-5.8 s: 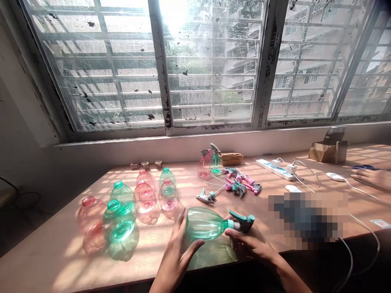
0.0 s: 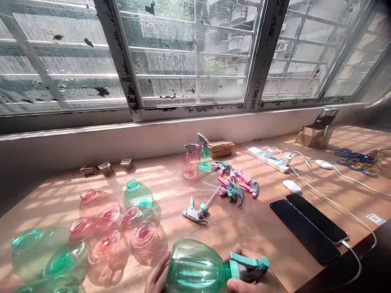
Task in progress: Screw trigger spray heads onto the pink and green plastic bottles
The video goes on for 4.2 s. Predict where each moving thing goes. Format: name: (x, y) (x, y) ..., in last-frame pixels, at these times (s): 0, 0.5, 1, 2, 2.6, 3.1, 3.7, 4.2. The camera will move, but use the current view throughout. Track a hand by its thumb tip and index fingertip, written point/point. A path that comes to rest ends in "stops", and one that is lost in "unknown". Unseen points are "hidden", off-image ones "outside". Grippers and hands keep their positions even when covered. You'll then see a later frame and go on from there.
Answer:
green plastic bottle with teal trigger spray head: (202, 267) (201, 270) (200, 274) (204, 271) (204, 278) stops

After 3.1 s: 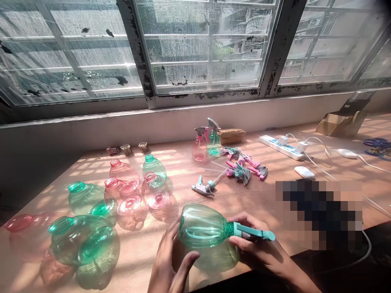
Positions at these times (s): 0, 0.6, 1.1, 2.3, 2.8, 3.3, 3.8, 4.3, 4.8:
green plastic bottle with teal trigger spray head: (206, 226) (206, 228) (205, 227) (207, 227) (206, 227) (207, 229) (205, 231) stops
left hand: (191, 246)/(184, 220) (189, 244)/(186, 223) (188, 244)/(185, 221) (187, 242)/(186, 226) (185, 242)/(186, 227) (184, 245)/(185, 229) (183, 247)/(183, 228) (179, 250)/(183, 229) (184, 255)/(185, 228)

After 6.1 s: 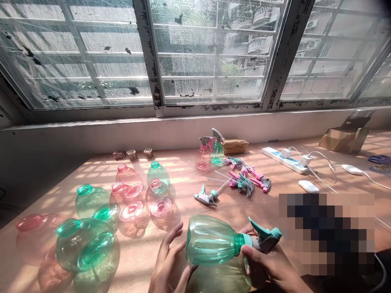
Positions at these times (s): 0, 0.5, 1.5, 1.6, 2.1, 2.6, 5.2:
green plastic bottle with teal trigger spray head: (215, 242) (214, 243) (216, 241) (216, 242) (214, 242) (214, 244) (183, 162)

